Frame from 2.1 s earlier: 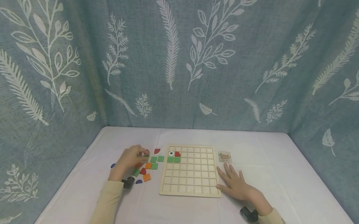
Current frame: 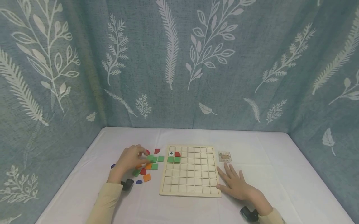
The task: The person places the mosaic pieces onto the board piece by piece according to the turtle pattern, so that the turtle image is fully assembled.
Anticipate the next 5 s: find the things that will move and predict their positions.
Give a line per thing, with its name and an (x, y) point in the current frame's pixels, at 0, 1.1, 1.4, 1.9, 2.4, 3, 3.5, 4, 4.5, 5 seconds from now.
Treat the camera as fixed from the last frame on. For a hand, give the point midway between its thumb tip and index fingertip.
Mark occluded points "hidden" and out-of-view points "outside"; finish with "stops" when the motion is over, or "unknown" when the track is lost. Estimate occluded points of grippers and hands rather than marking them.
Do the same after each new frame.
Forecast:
green square tile: (150, 158) (167, 161) (172, 163) (176, 165) stops
left hand: (143, 158) (161, 161) (164, 163) (168, 165) (168, 166) (167, 164) (162, 163) (154, 163) (143, 161) (135, 160)

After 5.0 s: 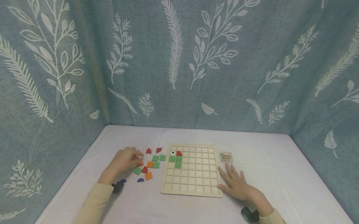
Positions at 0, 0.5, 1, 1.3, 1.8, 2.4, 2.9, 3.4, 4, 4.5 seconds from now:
orange square tile: (127, 157) (127, 157) (127, 157) (127, 157) (127, 157) (127, 156) (133, 155) (142, 156) (157, 157) (168, 158)
left hand: (137, 158) (133, 157) (125, 157) (122, 157) (120, 156) (120, 155) (125, 155) (134, 155) (148, 156) (161, 158)

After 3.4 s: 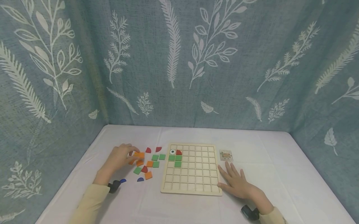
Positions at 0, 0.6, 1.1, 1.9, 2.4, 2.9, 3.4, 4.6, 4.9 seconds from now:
orange square tile: (141, 156) (156, 157) (167, 158) (180, 162) (183, 164) stops
left hand: (133, 154) (148, 156) (160, 157) (172, 162) (175, 162) (177, 164) (177, 163) (162, 154) (154, 151)

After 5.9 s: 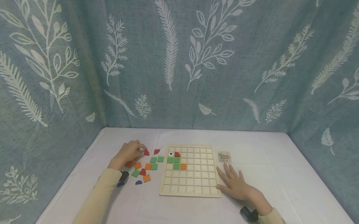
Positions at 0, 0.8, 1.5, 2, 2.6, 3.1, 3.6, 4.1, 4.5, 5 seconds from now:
red quarter-circle tile: (146, 153) (151, 152) (164, 154) (172, 156) (178, 159) (181, 160) stops
left hand: (140, 152) (144, 153) (158, 154) (165, 157) (171, 160) stops

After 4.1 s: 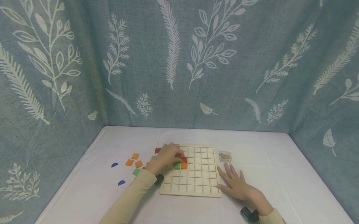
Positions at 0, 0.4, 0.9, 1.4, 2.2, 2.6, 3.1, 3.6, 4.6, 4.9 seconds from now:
green square tile: (155, 159) (155, 159) (155, 159) (155, 159) (155, 159) (155, 159) (154, 158) (161, 157) (179, 159) (184, 159)
left hand: (177, 159) (177, 159) (174, 159) (165, 156) (149, 156) (147, 156) (146, 156) (153, 156) (172, 158) (175, 159)

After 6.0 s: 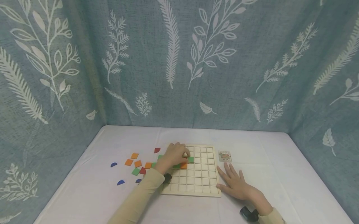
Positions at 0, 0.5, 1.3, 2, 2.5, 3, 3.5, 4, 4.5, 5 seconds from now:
orange square tile: (135, 156) (135, 156) (135, 156) (135, 156) (135, 156) (135, 156) (135, 156) (136, 153) (148, 150) (161, 152)
left hand: (182, 158) (182, 157) (171, 155) (150, 151) (135, 151) (129, 153) (128, 154) (129, 152) (140, 149) (154, 151)

